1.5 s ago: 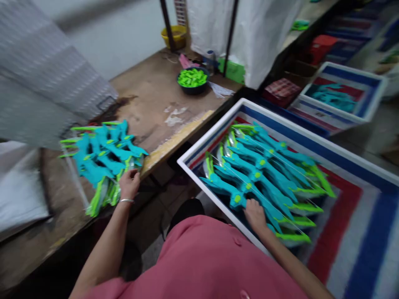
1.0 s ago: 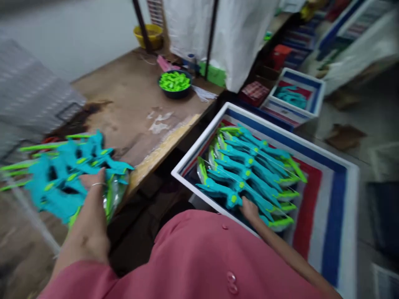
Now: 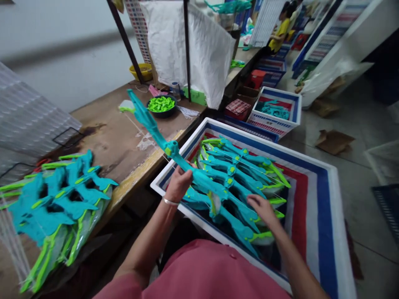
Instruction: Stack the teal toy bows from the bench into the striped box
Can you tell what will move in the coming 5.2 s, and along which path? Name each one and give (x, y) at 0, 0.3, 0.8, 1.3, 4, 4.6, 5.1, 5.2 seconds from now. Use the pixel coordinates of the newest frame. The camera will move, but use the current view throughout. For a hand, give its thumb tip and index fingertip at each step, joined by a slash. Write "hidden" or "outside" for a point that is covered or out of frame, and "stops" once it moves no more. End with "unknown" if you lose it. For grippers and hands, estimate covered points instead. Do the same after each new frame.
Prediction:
teal and green toy bow: (171, 151) (235, 175) (229, 191) (226, 193) stops
teal and green toy bow: hidden hidden hidden hidden hidden (200, 152) (233, 178) (232, 177)
left hand: (193, 170)/(190, 165) (252, 203)/(251, 197) (214, 210)/(219, 204) (218, 215)/(222, 210) unknown
right hand: (248, 198)/(245, 196) (235, 192)/(231, 182) (235, 197)/(235, 192) (232, 199)/(232, 196) (234, 198)/(232, 195) (230, 205)/(230, 193) (234, 184)/(240, 176) (233, 181)/(236, 175)

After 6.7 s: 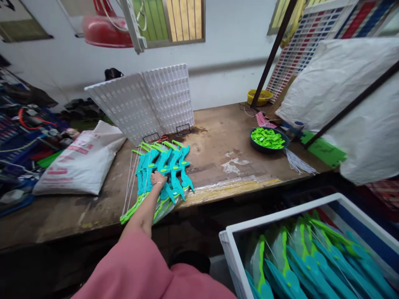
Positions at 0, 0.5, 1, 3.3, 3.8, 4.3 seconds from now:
teal and green toy bow: (160, 169) (206, 180) (343, 210) outside stops

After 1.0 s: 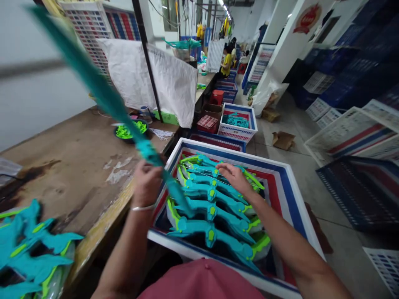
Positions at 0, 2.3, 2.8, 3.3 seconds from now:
teal and green toy bow: (148, 154) (213, 183) stops

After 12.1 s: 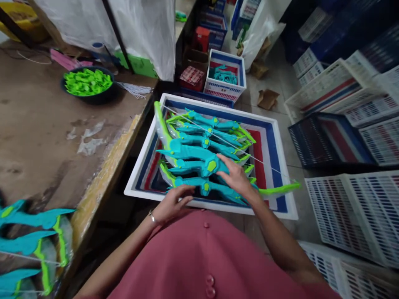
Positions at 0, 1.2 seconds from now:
teal and green toy bow: (211, 165) (199, 188)
left hand: (192, 196)/(195, 189) (192, 181)/(193, 182)
right hand: (217, 173)/(214, 155) (206, 190)/(204, 181)

